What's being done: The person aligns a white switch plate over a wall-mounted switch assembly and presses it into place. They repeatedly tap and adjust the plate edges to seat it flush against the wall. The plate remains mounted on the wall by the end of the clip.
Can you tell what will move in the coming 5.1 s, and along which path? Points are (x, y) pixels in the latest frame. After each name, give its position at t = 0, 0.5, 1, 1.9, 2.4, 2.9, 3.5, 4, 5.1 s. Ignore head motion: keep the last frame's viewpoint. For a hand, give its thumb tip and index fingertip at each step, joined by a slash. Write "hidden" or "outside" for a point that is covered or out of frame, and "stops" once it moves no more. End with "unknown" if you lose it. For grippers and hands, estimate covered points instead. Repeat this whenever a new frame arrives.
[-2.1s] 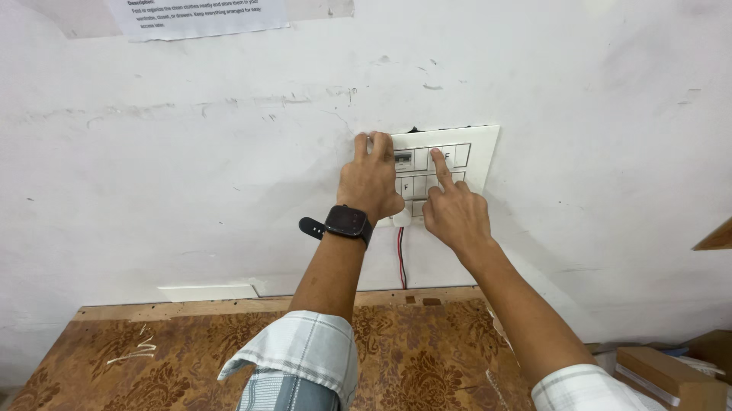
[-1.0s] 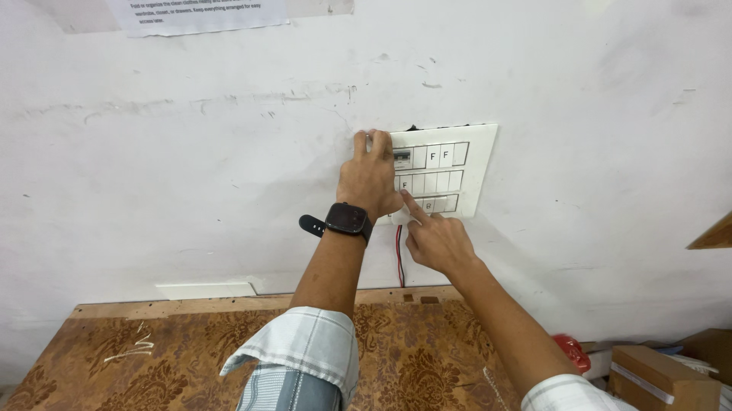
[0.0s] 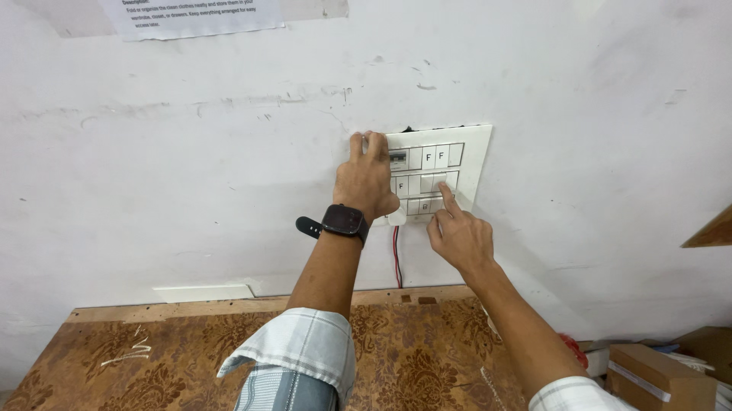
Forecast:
right hand: (437, 217)/(444, 226) (428, 213)/(435, 221) (435, 229)/(445, 240) (437, 209)/(443, 217) (427, 206)/(434, 212) (434, 203)/(441, 207) (431, 195)/(442, 207) (425, 227)/(435, 227) (467, 175)/(470, 132)

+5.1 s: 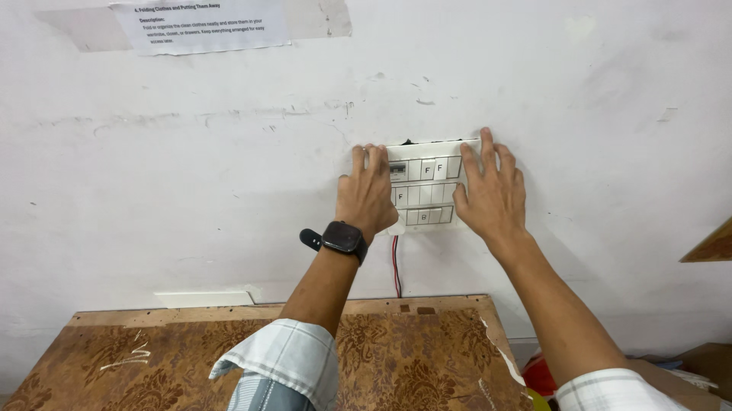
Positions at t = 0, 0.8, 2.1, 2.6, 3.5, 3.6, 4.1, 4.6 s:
left hand: (376, 198)/(375, 149) (435, 222)/(441, 175) (432, 213)/(440, 170) (434, 222)/(445, 174) (441, 215)/(439, 166) (444, 210)/(438, 165) (426, 222)/(440, 176) (417, 230)/(420, 177)
right hand: (465, 188)/(468, 147) (486, 188)/(481, 143) (485, 187)/(482, 143) (479, 186)/(482, 145) (483, 185)/(479, 144) stops

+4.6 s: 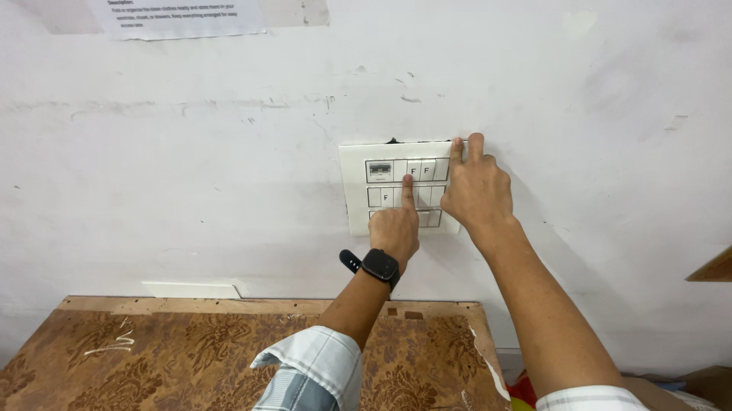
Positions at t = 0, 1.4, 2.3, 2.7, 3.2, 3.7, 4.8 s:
left hand: (399, 231)/(403, 177) (419, 242)/(417, 199) (389, 241)/(383, 207) (391, 231)/(386, 195) (408, 237)/(411, 194) (417, 236)/(423, 189) (427, 245)/(436, 197)

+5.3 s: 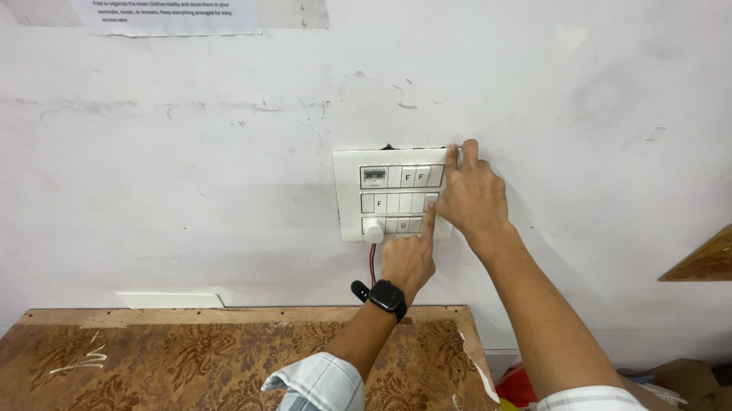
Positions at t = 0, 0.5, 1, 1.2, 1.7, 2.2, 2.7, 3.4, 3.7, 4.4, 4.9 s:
left hand: (418, 251)/(427, 204) (408, 259)/(415, 211) (400, 258)/(400, 211) (396, 253)/(400, 207) (388, 250)/(385, 207) (384, 236)/(372, 197) (395, 241)/(396, 196) (400, 250)/(401, 210) (401, 241)/(389, 198) (417, 241)/(425, 204) (417, 221)/(420, 171)

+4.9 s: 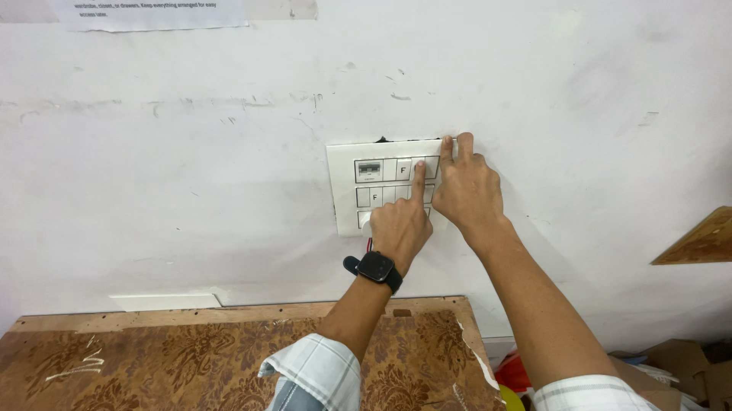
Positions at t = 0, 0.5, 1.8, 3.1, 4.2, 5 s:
left hand: (416, 213)/(418, 163) (407, 218)/(414, 174) (390, 230)/(385, 203) (410, 223)/(411, 187) (396, 233)/(400, 201) (427, 225)/(431, 184)

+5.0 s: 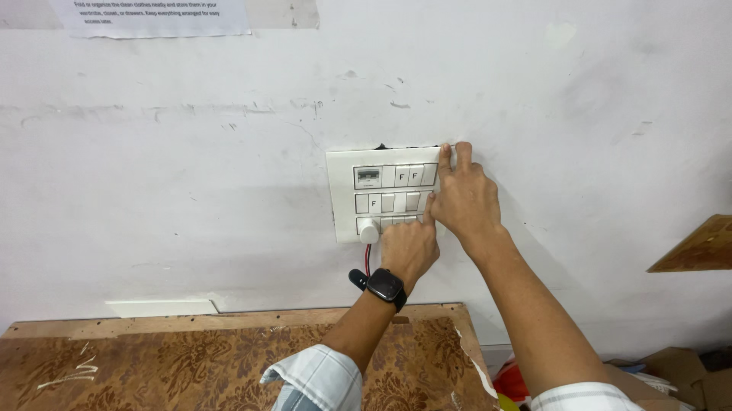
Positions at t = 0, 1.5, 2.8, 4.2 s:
left hand: (423, 232)/(427, 192) (408, 238)/(409, 199) (374, 213)/(372, 168) (341, 159)/(351, 149)
right hand: (442, 194)/(449, 148) (462, 194)/(450, 150) (427, 249)/(421, 208) (417, 270)/(411, 233)

